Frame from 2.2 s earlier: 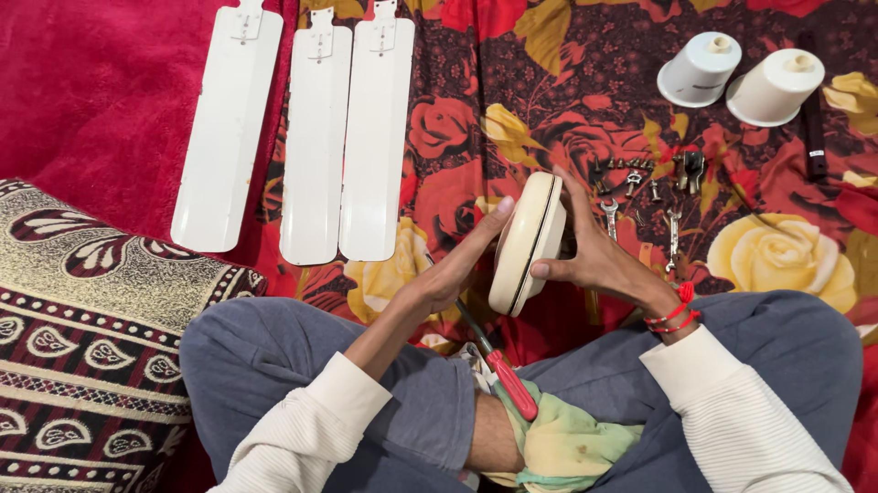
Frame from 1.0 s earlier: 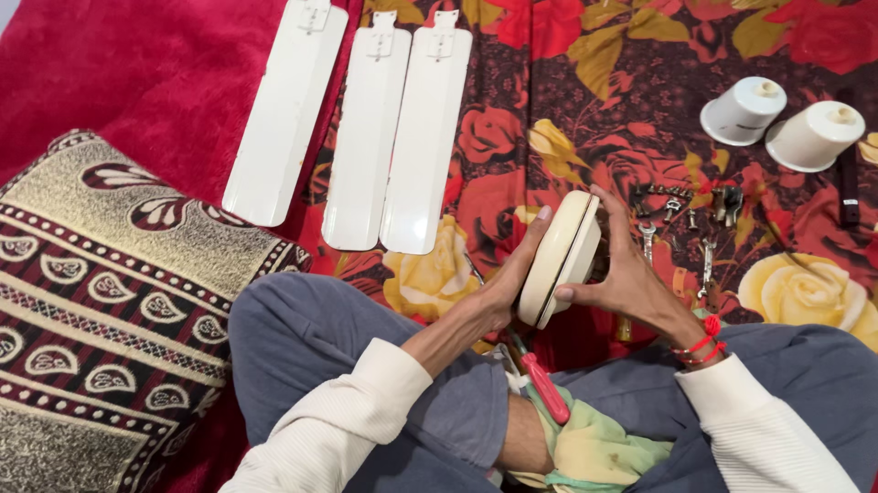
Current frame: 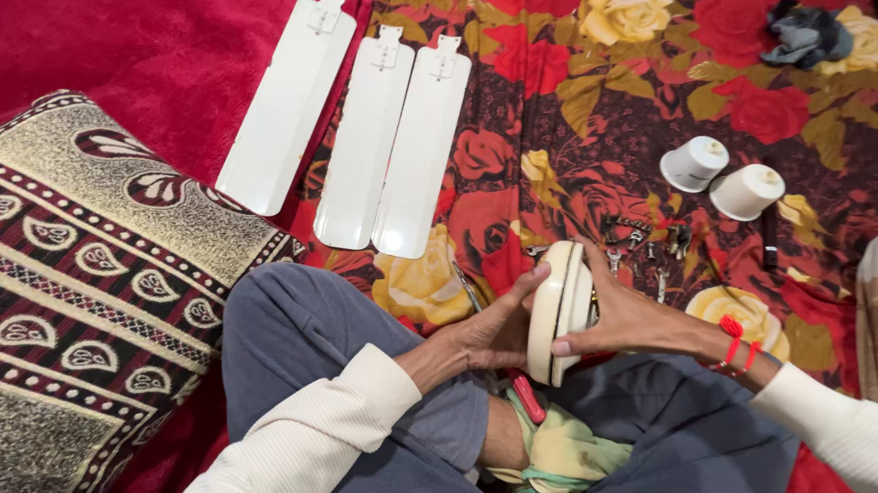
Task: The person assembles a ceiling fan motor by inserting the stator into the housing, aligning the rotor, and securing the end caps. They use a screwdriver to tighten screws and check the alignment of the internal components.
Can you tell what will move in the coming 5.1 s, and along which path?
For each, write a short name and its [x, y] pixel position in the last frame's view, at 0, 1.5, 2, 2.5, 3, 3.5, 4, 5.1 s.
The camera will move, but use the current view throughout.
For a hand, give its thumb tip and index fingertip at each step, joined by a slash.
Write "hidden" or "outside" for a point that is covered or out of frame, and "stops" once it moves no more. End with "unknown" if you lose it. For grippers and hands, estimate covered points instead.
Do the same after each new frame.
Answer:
cream round fan motor housing: [560, 312] [561, 323] [559, 322] [547, 268] [551, 276] [534, 259] stops
red-handled long screwdriver: [519, 386] [519, 386] [519, 386] [519, 386] [519, 386] [510, 353] [619, 421] [631, 410]
left hand: [536, 267]/[587, 302] [545, 274]/[583, 309] [555, 278]/[565, 281] [567, 286]/[529, 184] [578, 287]/[575, 216] [552, 249]/[545, 194] [550, 232]/[542, 185] [552, 231]/[542, 187]
right hand: [561, 352]/[574, 240] [559, 364]/[580, 250] [562, 395]/[575, 245] [550, 336]/[569, 211] [547, 328]/[585, 220] [501, 380]/[513, 340] [616, 459]/[621, 415] [601, 309]/[625, 290]

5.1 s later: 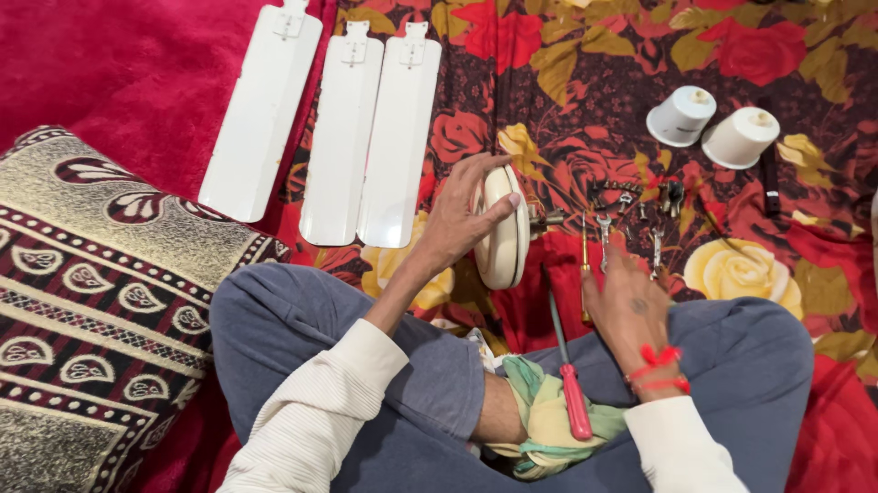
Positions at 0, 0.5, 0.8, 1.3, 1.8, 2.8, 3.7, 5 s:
cream round fan motor housing: [502, 227] [503, 225] [505, 227] [506, 228] [505, 229] [507, 230] [515, 240] [514, 241]
yellow-handled screwdriver: [586, 268] [568, 309] [552, 324] [540, 298] [567, 310] [609, 304] [576, 243] [622, 285]
left hand: [521, 199]/[509, 157] [525, 201]/[510, 158] [525, 207]/[511, 161] [525, 207]/[511, 162] [524, 208]/[512, 163] [522, 213]/[511, 162] [540, 249]/[519, 170] [527, 239]/[511, 168]
right hand: [589, 273]/[612, 251] [589, 338]/[593, 296] [563, 343]/[567, 293] [553, 343]/[559, 296] [585, 325]/[564, 299] [613, 318]/[614, 281] [579, 264]/[577, 231] [621, 291]/[629, 269]

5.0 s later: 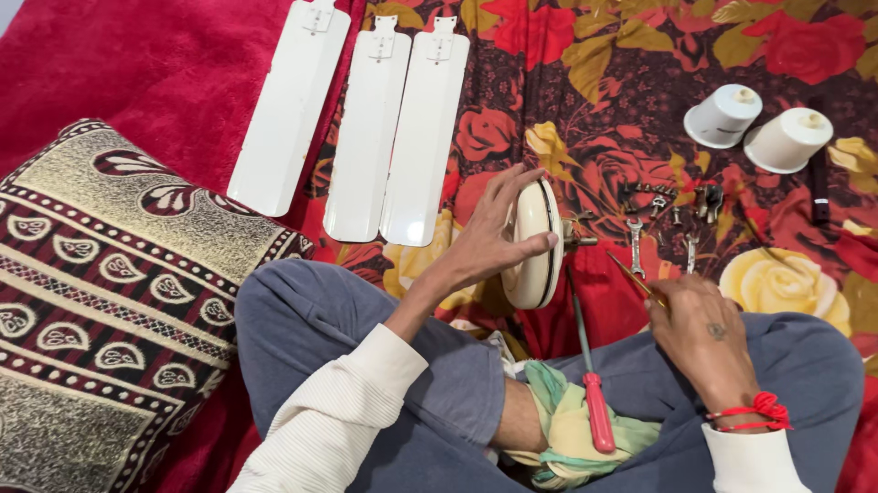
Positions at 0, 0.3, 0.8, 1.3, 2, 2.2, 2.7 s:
yellow-handled screwdriver: [648, 290] [559, 321] stops
left hand: [548, 242]/[532, 168] [535, 240]/[488, 181] [533, 239]/[496, 188] [511, 194]/[512, 192] [532, 275]/[497, 175] [532, 264]/[496, 177] [540, 205]/[519, 181]
right hand: [646, 297]/[655, 273] [549, 311]/[570, 178] [539, 318]/[528, 168] [525, 310]/[540, 173] [532, 315]/[546, 177] [531, 309]/[548, 172] [539, 311]/[551, 170]

